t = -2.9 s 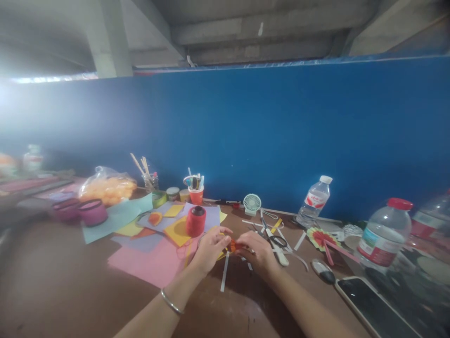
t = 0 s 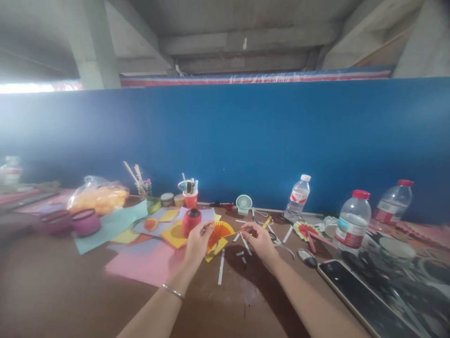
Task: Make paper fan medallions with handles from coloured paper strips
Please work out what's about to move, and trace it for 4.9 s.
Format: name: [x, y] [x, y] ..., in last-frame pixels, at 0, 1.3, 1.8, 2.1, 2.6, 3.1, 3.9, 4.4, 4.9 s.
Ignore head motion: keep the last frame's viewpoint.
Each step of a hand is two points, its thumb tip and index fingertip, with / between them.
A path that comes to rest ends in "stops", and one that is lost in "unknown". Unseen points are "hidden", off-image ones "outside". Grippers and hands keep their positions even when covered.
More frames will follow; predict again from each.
orange and yellow pleated paper fan with handles: [221, 232] [218, 223] [220, 223] [221, 223] [221, 223] [220, 222] [225, 223] stops
left hand: [213, 226]/[215, 223] [221, 233]/[216, 224] stops
right hand: [244, 232]/[242, 229] [238, 240]/[238, 245] [228, 248]/[230, 251] [229, 247]/[230, 250] [231, 246]/[231, 249] [232, 242]/[229, 240] [227, 244]/[228, 249] stops

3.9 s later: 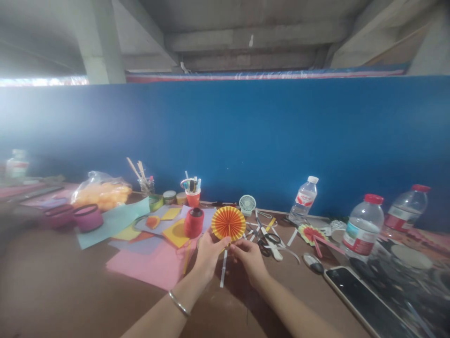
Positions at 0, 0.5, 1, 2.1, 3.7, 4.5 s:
orange and yellow pleated paper fan with handles: [229, 223] [229, 224] [227, 223] [233, 227] [244, 228] [244, 228]
small yellow paper rectangle: [171, 213] [171, 213] [171, 213] [171, 213] [172, 202] [235, 259]
left hand: [230, 238]/[224, 229] [231, 239]/[224, 230] [229, 238]/[224, 231] [223, 237]/[223, 228] [162, 201]/[163, 203] [221, 244]/[222, 248]
right hand: [230, 246]/[231, 250] [229, 247]/[229, 251] [230, 245]/[229, 248] [252, 232]/[249, 234] [249, 240]/[243, 237] [243, 251]/[242, 253]

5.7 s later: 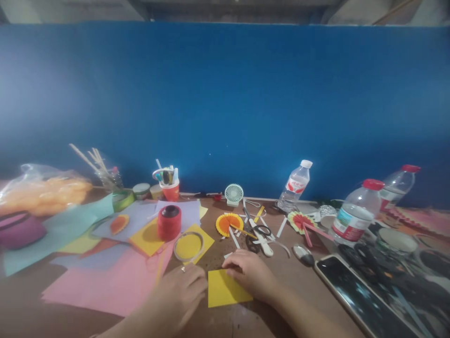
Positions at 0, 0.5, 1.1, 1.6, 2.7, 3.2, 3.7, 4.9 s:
small yellow paper rectangle: [229, 287] [229, 285] [233, 291] [236, 296] [236, 296] [231, 285] hidden [230, 279]
left hand: [202, 293]/[206, 298] [216, 297]/[214, 298] [219, 301]/[216, 302] [219, 304]/[219, 305] [220, 310]/[220, 304] [218, 300]/[220, 296] unknown
right hand: [230, 270]/[226, 272] [234, 266]/[234, 272] [236, 256]/[231, 254] [238, 249]/[236, 254] [235, 260]/[229, 255] [239, 274]/[233, 272] [238, 265]/[239, 270] [241, 256]/[238, 255]

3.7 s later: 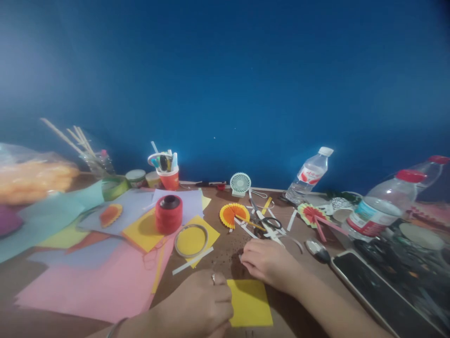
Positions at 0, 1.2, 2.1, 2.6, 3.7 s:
right hand: [246, 261]/[247, 267] [251, 252]/[247, 251] [257, 250]/[251, 252] [247, 271]/[245, 268] [242, 266]/[233, 268]

